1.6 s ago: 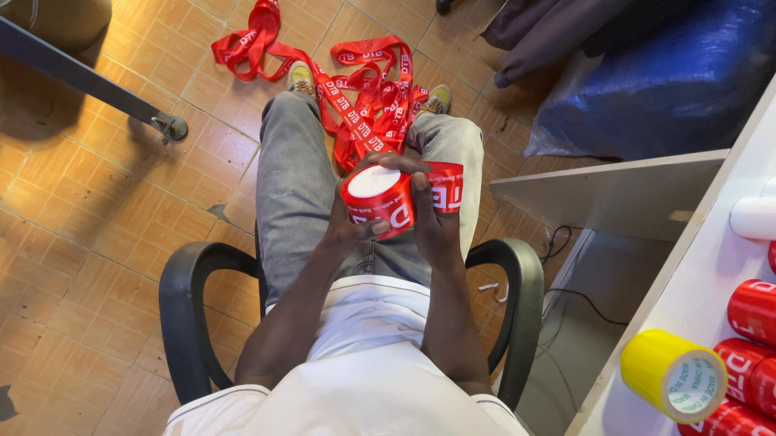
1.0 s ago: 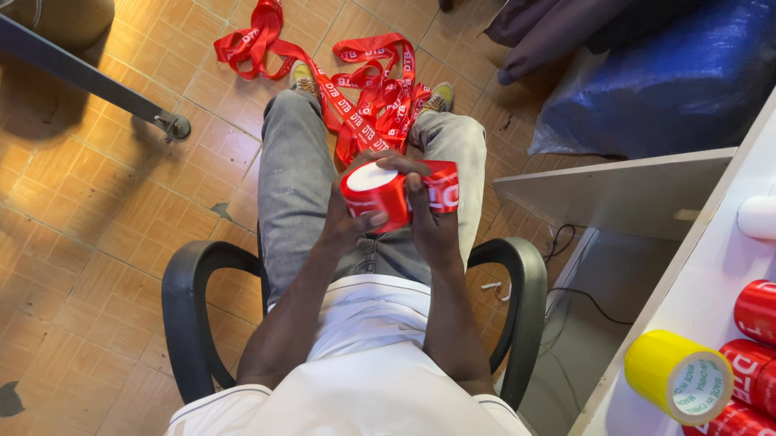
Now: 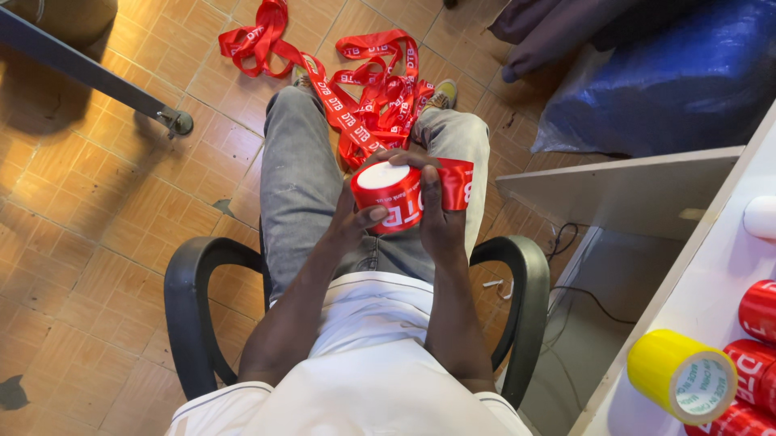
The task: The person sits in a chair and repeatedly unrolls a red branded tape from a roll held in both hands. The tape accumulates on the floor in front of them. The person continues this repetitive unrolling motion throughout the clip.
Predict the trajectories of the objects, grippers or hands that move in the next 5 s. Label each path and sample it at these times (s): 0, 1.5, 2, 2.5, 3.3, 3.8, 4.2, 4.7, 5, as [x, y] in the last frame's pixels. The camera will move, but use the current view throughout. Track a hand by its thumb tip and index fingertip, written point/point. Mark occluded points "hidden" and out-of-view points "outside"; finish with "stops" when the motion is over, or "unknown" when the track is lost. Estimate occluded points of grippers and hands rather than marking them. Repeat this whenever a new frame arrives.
red branded ribbon roll with white core: [388, 194] [397, 188] [393, 193] [394, 187] [391, 186] [406, 188] [392, 196] [394, 178] [396, 200]
left hand: [387, 212]/[397, 171] [403, 213]/[406, 173] [398, 214]/[395, 173] [404, 206]/[397, 172] [402, 204]/[392, 170] [401, 206]/[407, 170] [387, 220]/[397, 177] [414, 210]/[396, 157] [400, 234]/[406, 170]
right hand: [426, 169]/[394, 151] [438, 164]/[409, 150] [430, 170]/[400, 158] [424, 182]/[405, 158] [424, 172]/[402, 155] [446, 168]/[414, 156] [433, 170]/[392, 165] [424, 178]/[404, 155] [426, 168]/[396, 157]

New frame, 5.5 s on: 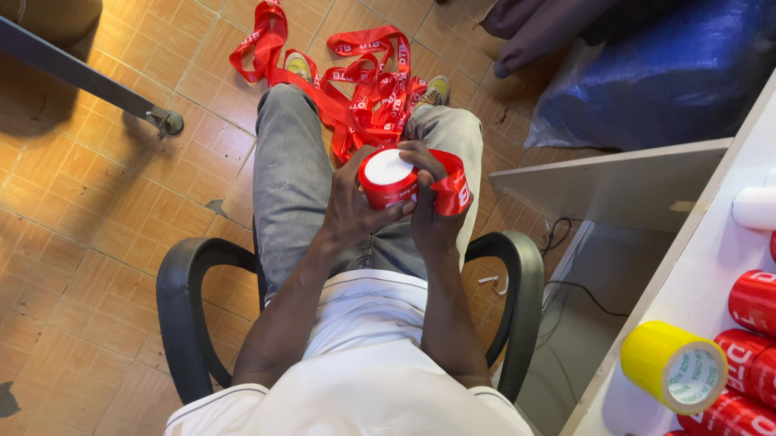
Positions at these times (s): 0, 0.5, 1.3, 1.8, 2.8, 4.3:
red branded ribbon roll with white core: [389, 179] [376, 180] [390, 188] [380, 197] [389, 185] [395, 179]
left hand: [412, 207]/[392, 152] [397, 203]/[381, 152] [402, 224]/[399, 157] [395, 231]/[391, 169] [401, 212]/[399, 157] [407, 200]/[400, 162]
right hand: [426, 174]/[402, 152] [411, 179]/[384, 154] [422, 169]/[407, 146] [426, 179]/[385, 161] [423, 153]/[403, 134] [425, 164]/[407, 149]

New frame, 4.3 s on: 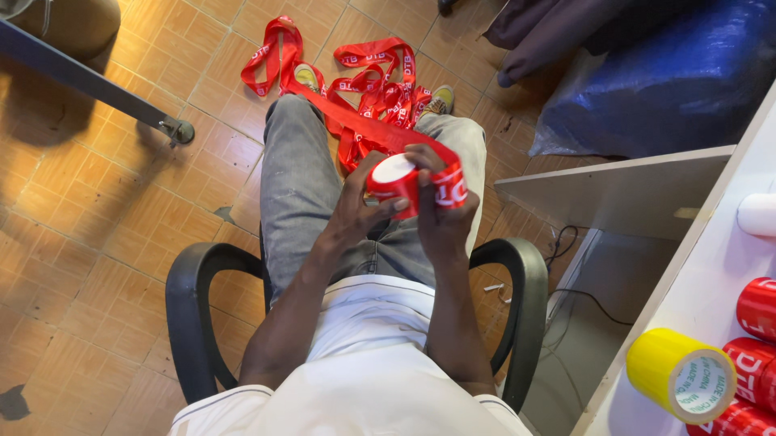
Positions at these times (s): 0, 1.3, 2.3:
left hand: [409, 206]/[402, 169] [416, 200]/[397, 162] [406, 223]/[404, 173]

